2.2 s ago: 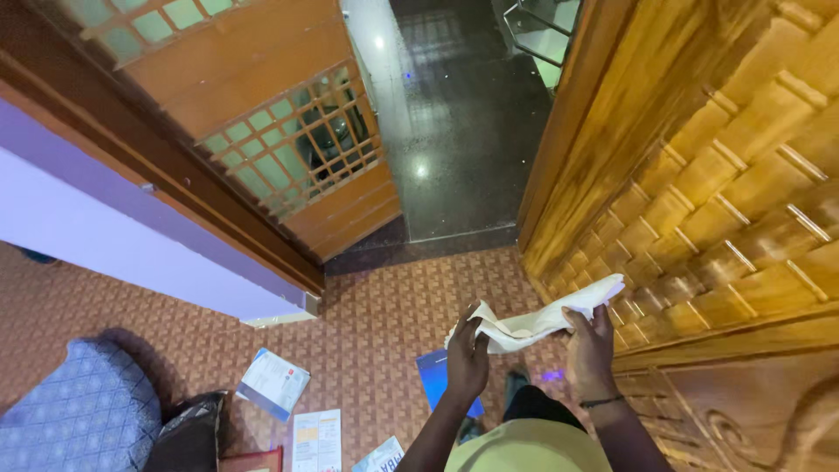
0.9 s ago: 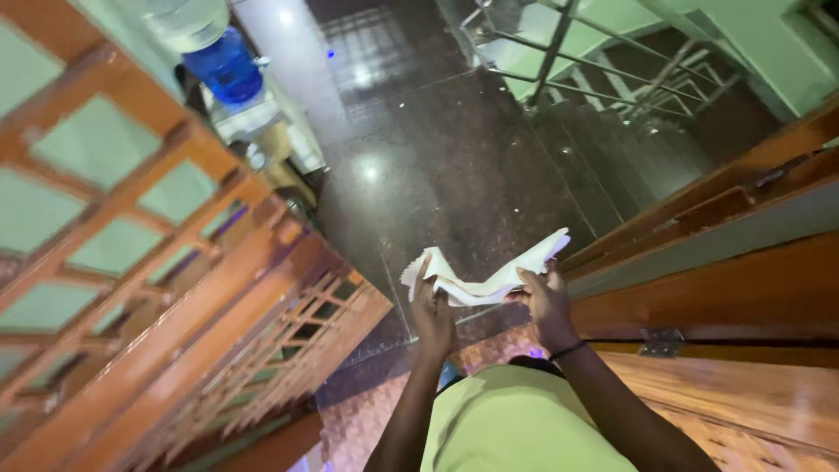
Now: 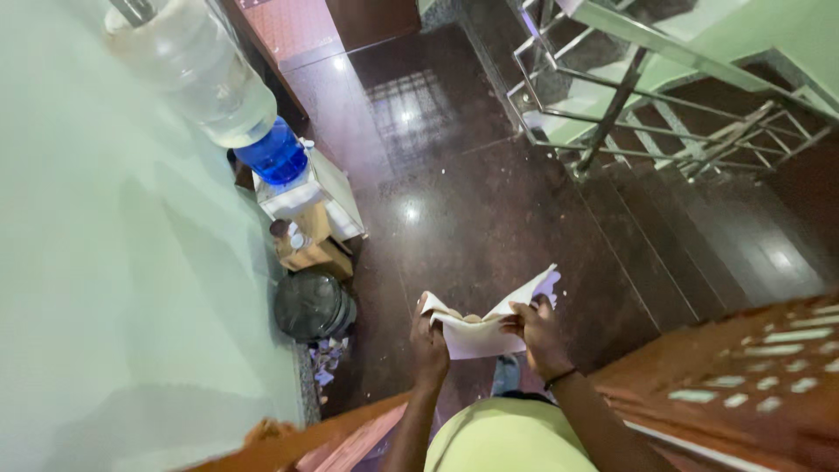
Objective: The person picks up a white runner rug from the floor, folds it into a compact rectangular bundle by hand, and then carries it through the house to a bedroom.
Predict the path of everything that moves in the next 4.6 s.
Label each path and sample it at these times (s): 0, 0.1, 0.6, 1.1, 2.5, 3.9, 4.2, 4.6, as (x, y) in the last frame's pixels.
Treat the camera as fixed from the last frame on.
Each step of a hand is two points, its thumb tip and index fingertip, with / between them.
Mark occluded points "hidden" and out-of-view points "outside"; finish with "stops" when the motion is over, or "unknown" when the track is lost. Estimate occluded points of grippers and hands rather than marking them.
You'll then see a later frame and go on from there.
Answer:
white quilted runner rug: (485, 330) (491, 309) (471, 226) (442, 178) (419, 90) (406, 52) (382, 60) (403, 85)
left hand: (436, 319)/(440, 303) (444, 301)/(448, 288) (456, 223)/(456, 219) (439, 184)/(440, 186) (370, 62)/(366, 57) (409, 8)/outside (346, 23)/(313, 5) (313, 91)/(296, 86)
right hand: (515, 303)/(520, 296) (520, 287)/(524, 282) (488, 223)/(481, 238) (454, 179)/(448, 191) (503, 180)/(525, 169) (423, 142)/(423, 143) (464, 123)/(465, 115) (493, 56)/(492, 43)

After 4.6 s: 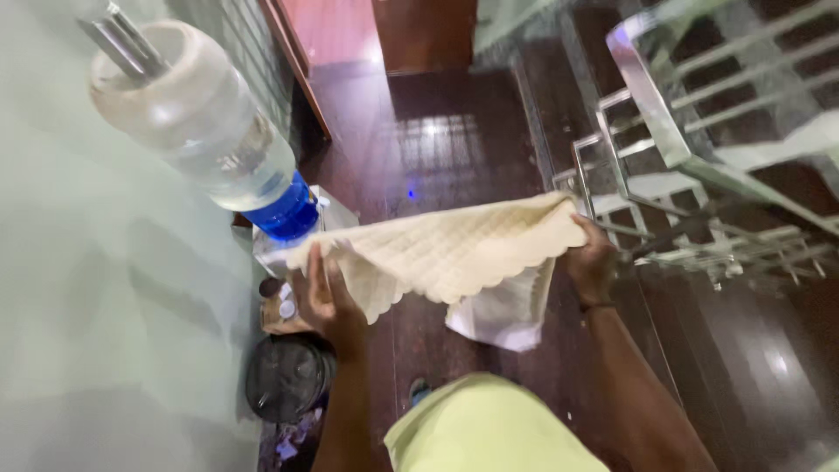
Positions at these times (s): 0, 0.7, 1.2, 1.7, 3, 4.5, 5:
white quilted runner rug: (452, 256) (505, 262) (520, 254) (527, 267) (539, 239) (520, 244) (519, 273)
left hand: (332, 260)/(311, 243) (356, 271)/(345, 254) (375, 270)/(371, 253) (381, 272)/(372, 248) (363, 282)/(359, 273) (356, 286)/(351, 283) (350, 287)/(344, 288)
right hand: (571, 226)/(574, 209) (629, 198)/(628, 186) (674, 200)/(670, 190) (665, 226)/(662, 211) (700, 206)/(700, 194) (688, 215)/(689, 201) (632, 232)/(633, 216)

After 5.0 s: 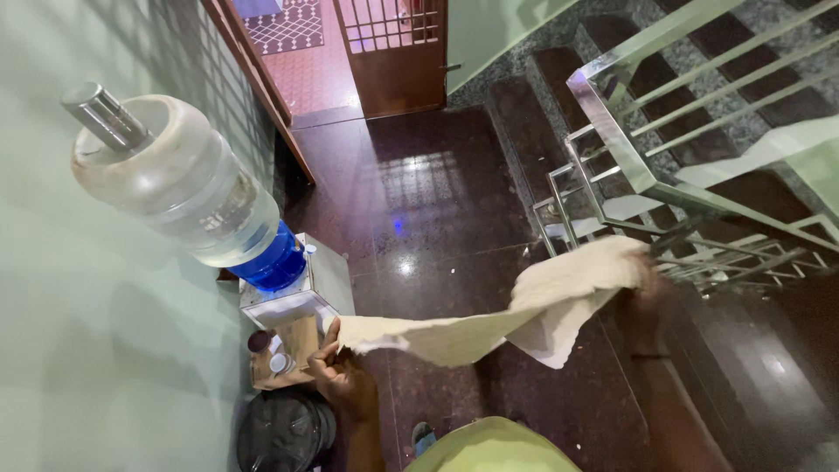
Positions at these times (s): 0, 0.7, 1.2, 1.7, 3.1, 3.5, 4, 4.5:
white quilted runner rug: (511, 319) (502, 324) (486, 327) (426, 319) (428, 322) (449, 329) (429, 331) (454, 321)
left hand: (344, 345)/(338, 347) (331, 348)/(325, 346) (315, 340)/(306, 344) (225, 353)/(215, 361) (259, 355)/(251, 360) (268, 359)/(261, 364) (263, 372)/(258, 350) (349, 393)/(324, 370)
right hand: (615, 270)/(614, 254) (644, 275)/(644, 267) (624, 297)/(620, 287) (581, 293)/(584, 289) (574, 293)/(573, 282) (574, 288)/(571, 282) (549, 294)/(550, 288) (534, 262)/(526, 263)

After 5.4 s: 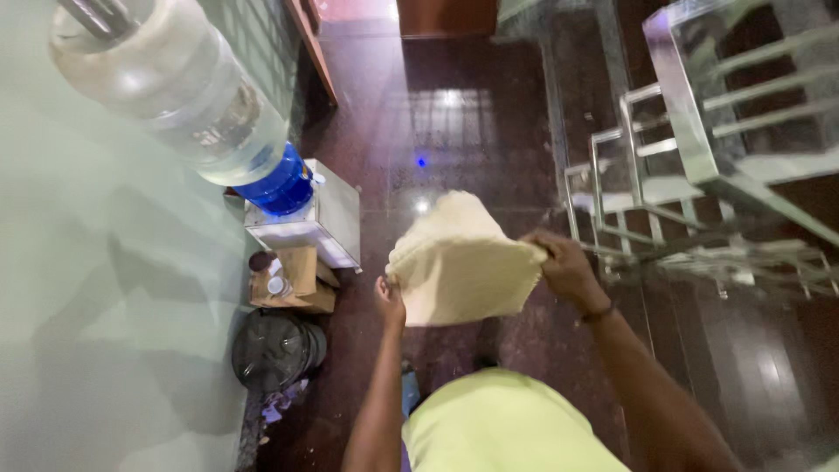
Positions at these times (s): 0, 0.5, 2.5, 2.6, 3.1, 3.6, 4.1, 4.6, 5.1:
white quilted runner rug: (461, 265) (489, 259) (479, 278) (483, 276) (473, 271) (489, 271) (459, 270) (412, 288) (366, 369)
left hand: (394, 269)/(383, 267) (412, 258)/(424, 254) (388, 307)/(391, 288) (390, 302)/(396, 282) (397, 305)/(398, 280) (398, 298)/(398, 274) (377, 304)/(374, 278) (323, 346)/(326, 315) (286, 425)/(280, 401)
right hand: (526, 251)/(515, 247) (557, 245)/(545, 238) (564, 269)/(563, 270) (559, 267)/(558, 267) (553, 253)/(557, 253) (567, 224)/(569, 224) (537, 219)/(537, 215) (478, 232)/(481, 229) (408, 269)/(412, 271)

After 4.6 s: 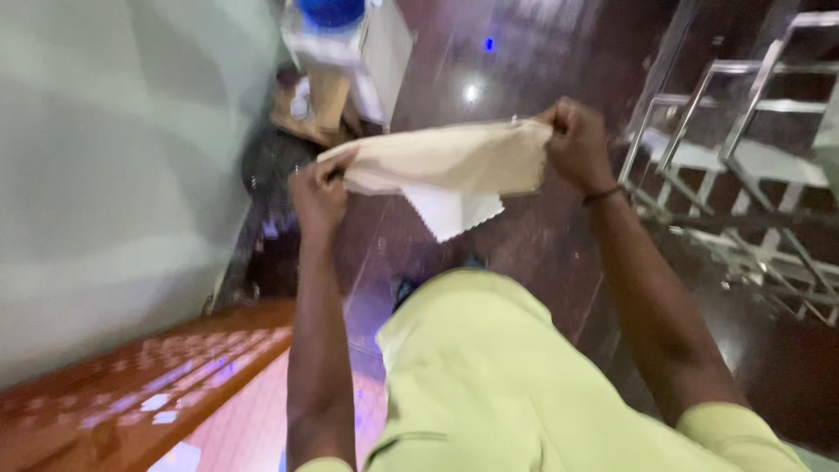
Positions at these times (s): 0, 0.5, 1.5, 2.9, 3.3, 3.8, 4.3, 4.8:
white quilted runner rug: (443, 164) (367, 226) (309, 250) outside outside outside outside outside
left hand: (333, 187)/(346, 156) (278, 246)/(278, 223) (265, 317)/(251, 308) outside outside outside outside outside
right hand: (538, 132)/(544, 129) (446, 143)/(449, 147) (344, 148)/(347, 142) outside outside outside outside outside

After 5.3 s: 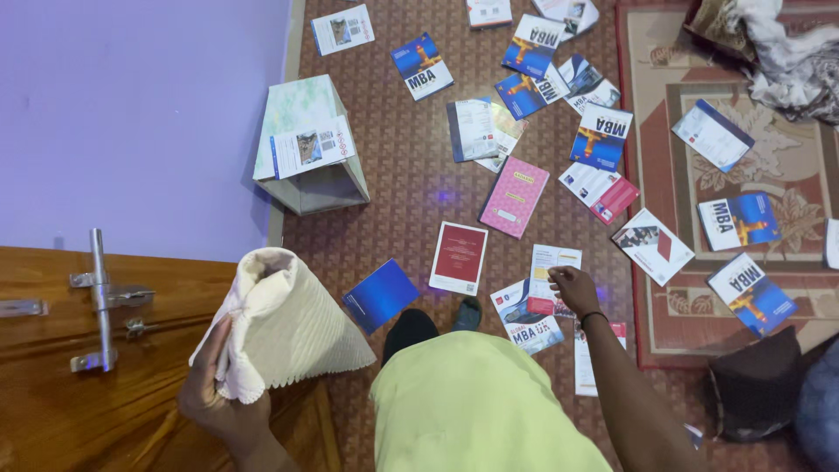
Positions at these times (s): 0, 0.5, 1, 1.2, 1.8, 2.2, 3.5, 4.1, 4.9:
white quilted runner rug: (286, 325) (302, 128) outside outside outside outside outside outside outside
left hand: (240, 338)/(222, 319) (280, 138)/(269, 116) outside outside outside outside outside outside outside
right hand: (548, 270)/(548, 272) (503, 181)/(504, 188) (524, 136)/(525, 149) (513, 129)/(512, 141) outside outside outside outside outside

